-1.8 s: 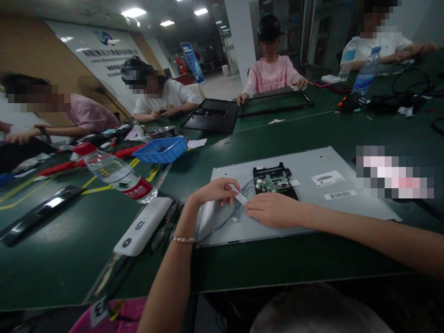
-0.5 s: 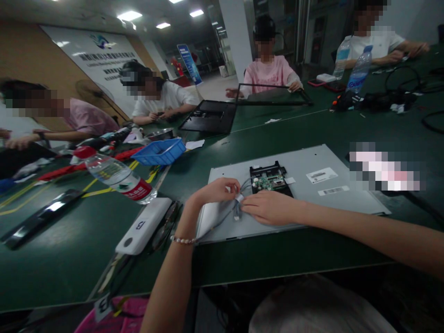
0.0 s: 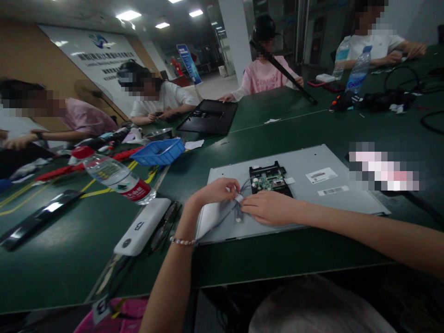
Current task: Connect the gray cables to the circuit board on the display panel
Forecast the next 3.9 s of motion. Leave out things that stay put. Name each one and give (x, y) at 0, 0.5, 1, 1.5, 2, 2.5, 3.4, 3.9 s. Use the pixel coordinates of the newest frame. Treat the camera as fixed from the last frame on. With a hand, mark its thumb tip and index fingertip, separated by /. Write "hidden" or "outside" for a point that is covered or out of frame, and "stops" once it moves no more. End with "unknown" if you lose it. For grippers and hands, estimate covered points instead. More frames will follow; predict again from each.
long white tape strip: (238, 197) (238, 197) (238, 198) (238, 197) (239, 199) (239, 198) (227, 194) (228, 192)
left hand: (234, 195)/(239, 194) (232, 194)/(238, 191) (235, 195)/(234, 196) (232, 195)/(232, 196) (227, 189)/(225, 191) (232, 185)/(230, 189) (223, 182)/(226, 183) (228, 179)/(231, 175)
right hand: (253, 218)/(241, 212) (253, 217)/(242, 213) (254, 217)/(244, 214) (255, 216)/(252, 216) (255, 218)/(256, 217) (254, 224)/(256, 223) (255, 224)/(256, 223) (289, 174)/(283, 172)

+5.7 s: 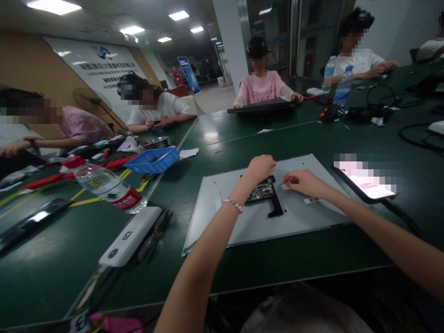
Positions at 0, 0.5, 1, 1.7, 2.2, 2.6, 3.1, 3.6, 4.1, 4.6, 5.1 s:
left hand: (273, 166)/(273, 168) (253, 181)/(251, 166) (252, 194)/(247, 174) (251, 195)/(244, 173) (252, 196)/(244, 173) (250, 195)/(242, 172) (248, 195)/(241, 172) (247, 195)/(241, 172) (249, 195)/(241, 172) (250, 195)/(243, 171) (252, 194)/(244, 172)
right hand: (288, 186)/(283, 185) (288, 180)/(285, 180) (278, 175)/(276, 171) (250, 175)/(249, 176) (251, 178)/(249, 181) (250, 179)/(246, 178) (247, 177)/(245, 180) (247, 166)/(245, 168) (247, 177)/(246, 180) (249, 173)/(244, 174) (248, 177)/(247, 180)

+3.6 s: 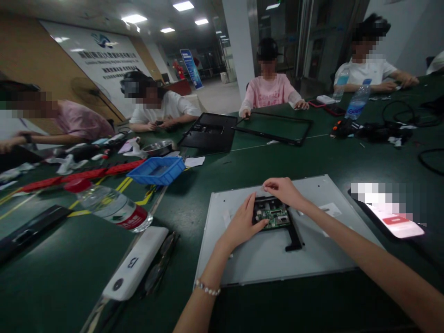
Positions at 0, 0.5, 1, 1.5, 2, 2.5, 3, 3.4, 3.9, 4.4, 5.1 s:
short white tape piece: (306, 211) (306, 211) (306, 211) (306, 211) (306, 211) (306, 211) (307, 211) (301, 214) (295, 211) (296, 213) (299, 217)
left hand: (266, 221)/(258, 194) (268, 221)/(259, 194) (269, 221)/(261, 194) (272, 220)/(262, 194) (270, 220)/(261, 193) (274, 223)/(268, 196) (283, 234)/(289, 215) (284, 234)/(290, 213) (296, 236)/(301, 219) (296, 235)/(299, 219) (244, 205)/(244, 196)
right hand: (265, 188)/(262, 189) (263, 198)/(262, 200) (266, 194)/(260, 194) (265, 199)/(263, 201) (267, 198)/(263, 199) (293, 198)/(287, 196) (311, 211)/(304, 209) (303, 213)/(298, 213) (297, 213)/(290, 205) (300, 217)/(296, 217) (306, 214)/(299, 214)

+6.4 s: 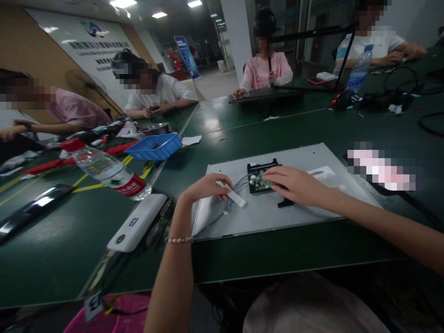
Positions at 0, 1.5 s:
right hand: (274, 188)/(262, 181) (248, 222)/(240, 214)

